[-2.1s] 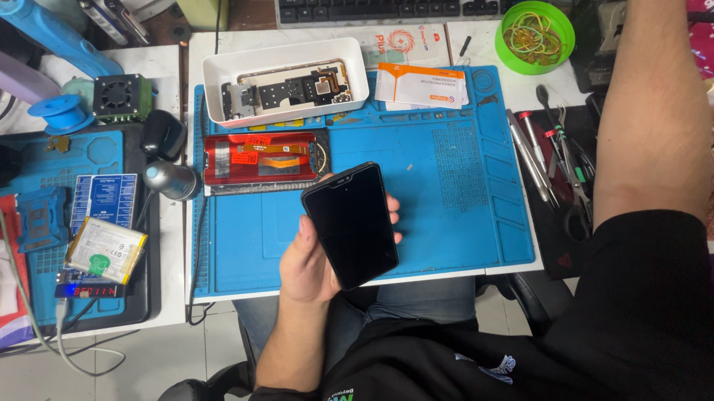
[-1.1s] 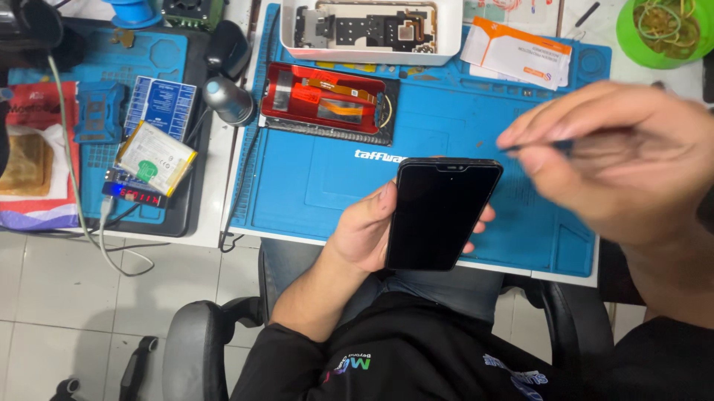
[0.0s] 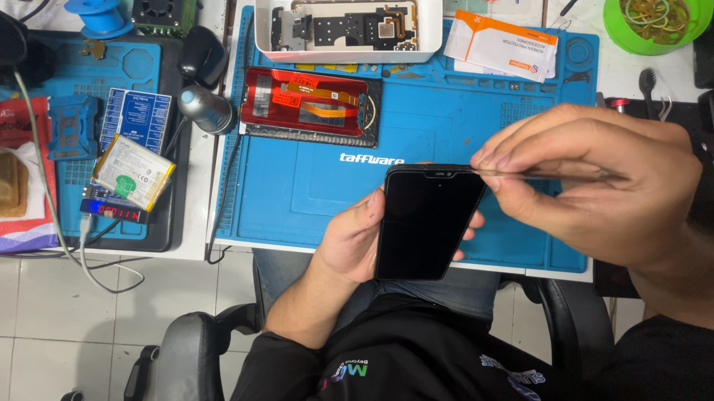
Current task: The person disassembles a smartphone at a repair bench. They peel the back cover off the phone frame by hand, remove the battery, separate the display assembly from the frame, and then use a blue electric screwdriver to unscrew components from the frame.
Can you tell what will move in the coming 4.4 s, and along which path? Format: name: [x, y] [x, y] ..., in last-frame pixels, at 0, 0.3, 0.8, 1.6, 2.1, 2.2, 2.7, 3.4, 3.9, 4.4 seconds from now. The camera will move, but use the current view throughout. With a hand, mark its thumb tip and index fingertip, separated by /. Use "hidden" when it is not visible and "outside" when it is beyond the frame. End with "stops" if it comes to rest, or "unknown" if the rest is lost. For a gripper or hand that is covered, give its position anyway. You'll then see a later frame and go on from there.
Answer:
black smartphone: [426, 222] [428, 217] [421, 210] [423, 210] [439, 247] [443, 272] [484, 318] [471, 275] [472, 292] [475, 288]
thin flat metal pry tool: [539, 174] [530, 176] [512, 167] [489, 154] [509, 195] [522, 230] [583, 335] [580, 304] [571, 313] [570, 307]
left hand: [376, 193]/[454, 184] [378, 191]/[450, 176] [376, 184]/[444, 171] [384, 182]/[447, 168] [410, 223]/[460, 188] [419, 243]/[456, 204] [451, 300]/[472, 270] [435, 256]/[455, 230] [499, 297]/[458, 271] [512, 293]/[491, 283]
right hand: [491, 165]/[504, 152] [481, 170]/[496, 158] [468, 157]/[484, 147] [454, 159]/[471, 144] [468, 199]/[485, 187] [473, 232]/[492, 222] [527, 315]/[556, 316] [521, 282]/[549, 279] [532, 302]/[551, 293] [529, 303]/[544, 291]

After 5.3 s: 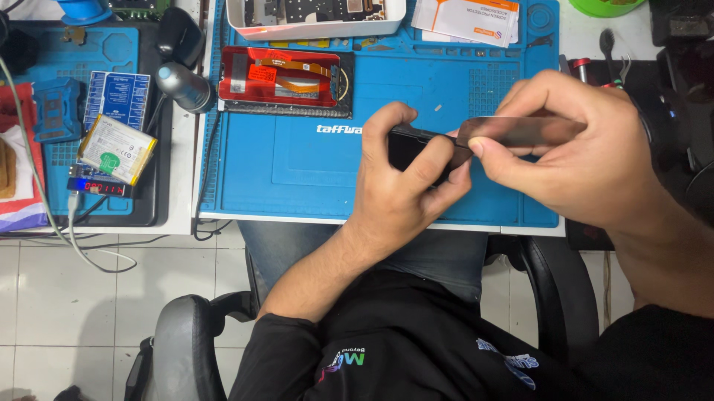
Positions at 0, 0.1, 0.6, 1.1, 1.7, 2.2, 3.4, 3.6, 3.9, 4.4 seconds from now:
black smartphone: [424, 150] [422, 149] [412, 144] [389, 131] [377, 125] [351, 105] [361, 112] [373, 120] [393, 127] [414, 133]
thin flat metal pry tool: [521, 131] [522, 131] [514, 130] [482, 128] [467, 118] [435, 98] [453, 100] [456, 113] [455, 121] [477, 102]
left hand: [463, 167]/[448, 142] [461, 167]/[449, 144] [451, 158]/[440, 141] [435, 143]/[413, 128] [422, 137]/[392, 124] [402, 121]/[364, 100] [409, 134]/[349, 110] [421, 140]/[344, 120] [433, 148]/[368, 126] [447, 148]/[402, 116]
right hand: [483, 142]/[498, 127] [488, 143]/[502, 131] [477, 144]/[500, 138] [440, 132]/[464, 120] [424, 123]/[452, 121] [396, 104]/[423, 96] [407, 110]/[427, 94] [410, 113]/[431, 100] [420, 121]/[438, 112] [439, 118]/[459, 104]

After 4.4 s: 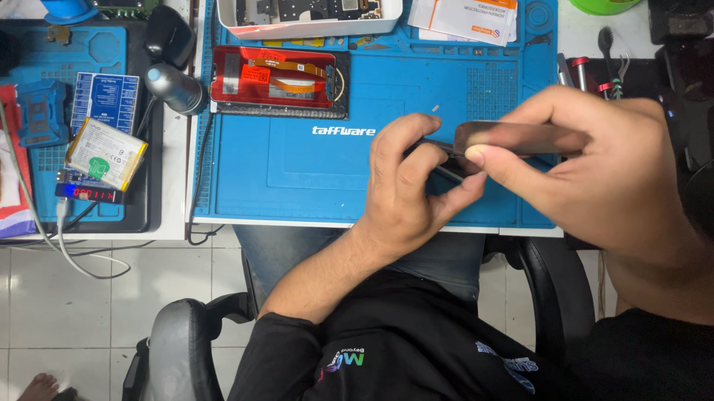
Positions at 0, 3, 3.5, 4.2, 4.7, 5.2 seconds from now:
black smartphone: [450, 160] [425, 90] [429, 77] [420, 117] [435, 122] [436, 124]
thin flat metal pry tool: [521, 138] hidden hidden [514, 46] [520, 87] [502, 117]
left hand: [480, 173]/[442, 147] [457, 107]/[417, 41] [461, 93]/[420, 29] [451, 127]/[411, 72] [464, 129]/[426, 81] [465, 133]/[431, 84]

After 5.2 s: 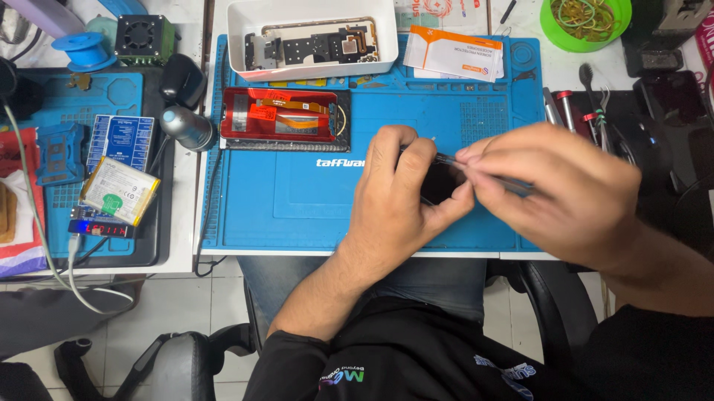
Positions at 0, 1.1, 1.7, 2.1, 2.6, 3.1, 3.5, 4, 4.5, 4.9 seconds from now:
black smartphone: [440, 179] [448, 176] [454, 174] [454, 175] [456, 177] [454, 183] [437, 185] [436, 184] [422, 178] [410, 188]
thin flat metal pry tool: [502, 179] [499, 147] [498, 138] [494, 136] [497, 136] [505, 148] [505, 154] [498, 166] [502, 168] [492, 179]
left hand: [467, 185]/[433, 145] [473, 180]/[441, 141] [476, 178]/[450, 140] [477, 179]/[450, 139] [476, 183]/[452, 147] [475, 188]/[448, 154] [462, 188]/[429, 158] [460, 186]/[427, 157] [460, 189]/[432, 176] [451, 200]/[428, 187]
right hand: [469, 171]/[478, 155] [472, 154]/[482, 137] [473, 147]/[479, 129] [468, 145]/[474, 127] [471, 150]/[479, 128] [475, 163]/[484, 140] [472, 164]/[480, 149] [466, 170]/[474, 152] [467, 178]/[475, 159] [457, 190]/[466, 176]

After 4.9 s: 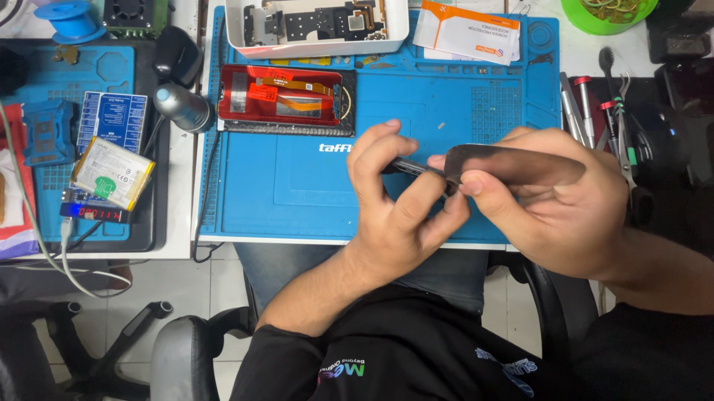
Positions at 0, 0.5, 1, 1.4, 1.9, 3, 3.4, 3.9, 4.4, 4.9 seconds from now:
black smartphone: [419, 174] [412, 176] [410, 175] [397, 172] [372, 183] [367, 209] [348, 203] [371, 144] [380, 150] [376, 145]
thin flat metal pry tool: [514, 166] [509, 161] [507, 154] [498, 169] [462, 217] [457, 222] hidden hidden hidden [410, 110]
left hand: [464, 189]/[441, 173] [462, 196]/[437, 184] [460, 193]/[438, 185] [448, 187]/[422, 180] [424, 203]/[393, 192] [397, 241]/[360, 201] [367, 199]/[326, 179] [363, 122]/[312, 104] [384, 124]/[342, 110] [380, 126]/[342, 112]
right hand: [473, 177]/[484, 161] [476, 181]/[475, 161] [471, 177]/[474, 158] [457, 178]/[472, 159] [428, 203]/[459, 192] [435, 219]/[459, 204] unknown

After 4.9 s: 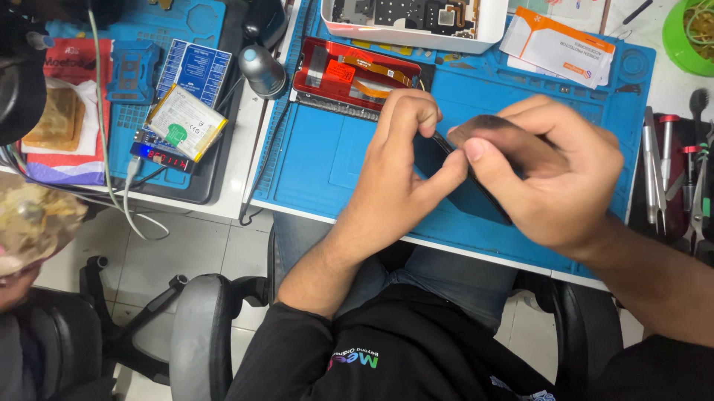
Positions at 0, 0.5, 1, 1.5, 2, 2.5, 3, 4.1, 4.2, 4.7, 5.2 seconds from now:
black smartphone: [457, 173] [442, 148] [437, 150] [437, 155] [441, 167] [428, 206] [430, 191] [419, 216] [419, 221] [417, 221] [439, 217]
thin flat metal pry tool: [508, 145] [492, 138] [484, 139] [486, 156] [495, 181] [477, 225] [479, 210] [441, 273] [438, 272] [435, 271] [463, 274]
left hand: [464, 153]/[429, 132] [461, 144]/[427, 124] [458, 144]/[425, 123] [457, 152]/[424, 126] [466, 182]/[428, 135] [450, 211]/[415, 173] [457, 202]/[420, 165] [429, 226]/[415, 196] [430, 232]/[414, 200] [430, 238]/[410, 199] [445, 239]/[420, 192]
right hand: [474, 141]/[493, 133] [462, 134]/[480, 125] [456, 133]/[471, 123] [453, 144]/[470, 136] [460, 161]/[476, 156] [446, 207]/[460, 203] [448, 192]/[462, 186] [426, 236]/[437, 241] [427, 234]/[435, 241] [428, 230]/[434, 244] [449, 231]/[463, 246]

